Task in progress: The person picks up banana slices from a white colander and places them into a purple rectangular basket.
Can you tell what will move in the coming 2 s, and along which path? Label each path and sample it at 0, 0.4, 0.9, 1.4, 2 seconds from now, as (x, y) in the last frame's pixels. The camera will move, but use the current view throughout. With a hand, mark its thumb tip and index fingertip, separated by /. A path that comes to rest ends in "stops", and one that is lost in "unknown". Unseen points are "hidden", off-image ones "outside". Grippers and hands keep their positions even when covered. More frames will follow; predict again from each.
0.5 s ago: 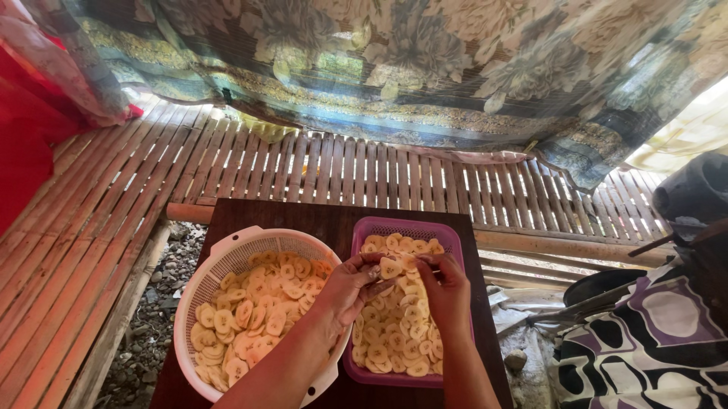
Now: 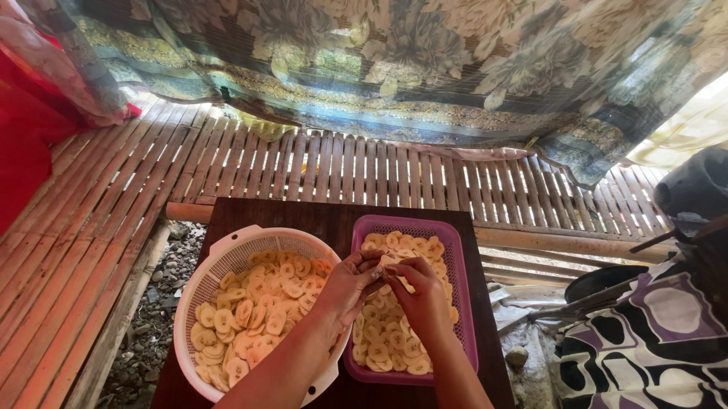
right hand: (387, 277)/(388, 266) (422, 258)/(421, 252) (400, 270)/(397, 252) (435, 236)/(440, 222) (392, 286)/(396, 265)

